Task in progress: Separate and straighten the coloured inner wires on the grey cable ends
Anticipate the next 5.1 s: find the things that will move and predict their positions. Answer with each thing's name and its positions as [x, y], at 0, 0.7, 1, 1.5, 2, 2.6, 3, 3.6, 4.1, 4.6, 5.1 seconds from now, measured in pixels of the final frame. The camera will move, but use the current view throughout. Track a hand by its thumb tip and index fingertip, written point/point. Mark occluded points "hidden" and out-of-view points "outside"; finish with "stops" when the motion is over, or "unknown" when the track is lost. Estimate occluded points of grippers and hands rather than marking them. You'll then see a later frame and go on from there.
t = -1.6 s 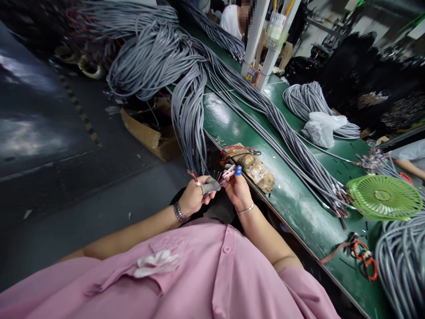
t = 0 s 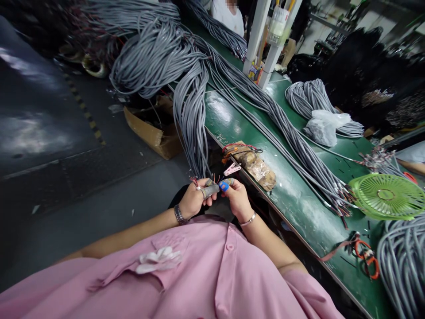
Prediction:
grey cable ends with coloured inner wires: [209, 189] [209, 181] [213, 180] [211, 184] [212, 181] [209, 183] [210, 180] [211, 181] [208, 186] [211, 193] [213, 194]
left hand: [217, 188]/[215, 194] [216, 181]/[214, 186] [220, 181]/[218, 187] [218, 184]/[215, 190] [218, 181]/[215, 186] [216, 183]/[213, 189] [217, 179]/[215, 185] [218, 180]/[215, 185] [215, 185]/[213, 191] [219, 194]/[216, 199] [220, 194]/[218, 199]
right hand: [221, 185]/[222, 185] [243, 165]/[229, 169] [240, 166]/[229, 168] [243, 165]/[230, 168] [239, 167]/[231, 170] [240, 166]/[231, 169] [239, 166]/[232, 169] [240, 164]/[231, 167] [230, 177]/[223, 180] [220, 188]/[219, 186] [220, 187]/[221, 188]

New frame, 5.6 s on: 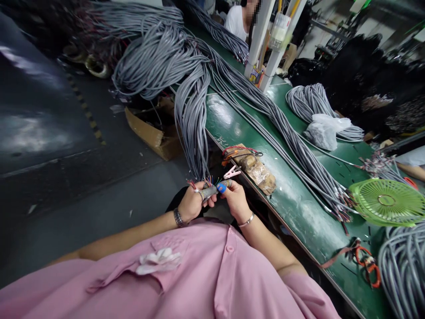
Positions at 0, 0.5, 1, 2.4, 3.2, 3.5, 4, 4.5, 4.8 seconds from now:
right hand: [219, 185]/[220, 187] [221, 188]/[221, 189] [240, 170]/[228, 173] [239, 171]/[231, 173] [240, 168]/[229, 171] [242, 169]/[230, 173] [241, 172]/[231, 174] [240, 168]/[229, 171] [244, 168]/[230, 170]

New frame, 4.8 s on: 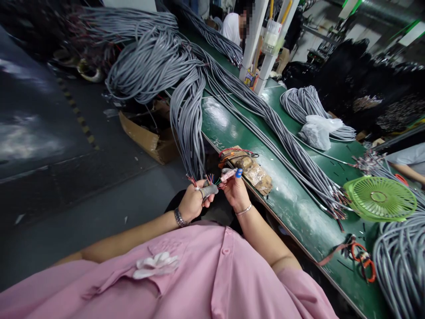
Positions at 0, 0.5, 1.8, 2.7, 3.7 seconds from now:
left hand: [215, 188]/[214, 191] [216, 195]/[213, 200] [216, 188]/[216, 192] [214, 186]/[213, 189] [213, 187]/[213, 186]
right hand: [240, 169]/[226, 172] [218, 192]/[217, 190] [237, 171]/[226, 173] stops

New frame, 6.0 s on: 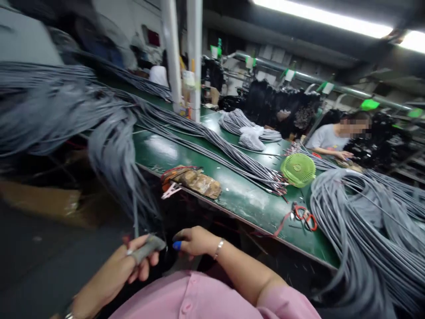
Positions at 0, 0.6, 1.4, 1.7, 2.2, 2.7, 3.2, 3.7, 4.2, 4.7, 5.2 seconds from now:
grey cable ends with coloured inner wires: [143, 247] [152, 243] [147, 243] [139, 243] [141, 236] [149, 239] [145, 233] [145, 235] [142, 228] [143, 222] [142, 222]
left hand: [160, 243]/[159, 253] [164, 240]/[164, 241] [156, 243]/[157, 247] [150, 241]/[152, 251] [153, 231]/[156, 236] [158, 239]/[157, 248] [151, 231]/[155, 236] [152, 232]/[154, 240] [149, 224]/[150, 230] [151, 219]/[151, 227] [150, 219]/[151, 227]

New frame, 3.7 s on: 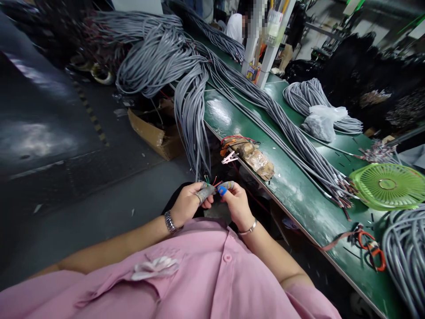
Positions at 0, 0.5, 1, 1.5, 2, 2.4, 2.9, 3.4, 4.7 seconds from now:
grey cable ends with coloured inner wires: [207, 191] [205, 183] [206, 179] [206, 179] [205, 176] [206, 179] [209, 182] [207, 179] [212, 169]
left hand: [211, 190]/[211, 197] [210, 183]/[210, 188] [212, 179]/[211, 185] [211, 178]/[210, 185] [210, 175]/[209, 181] [212, 178]/[207, 186] [211, 185]/[211, 191] [211, 181]/[210, 187] [219, 171]/[219, 177]
right hand: [220, 188]/[221, 190] [219, 186]/[219, 189] [219, 178]/[220, 179] [215, 172]/[216, 174] [215, 172]/[217, 174] [221, 171]/[219, 173] [215, 175]/[217, 176] [217, 174]/[219, 176] [239, 152]/[228, 156]

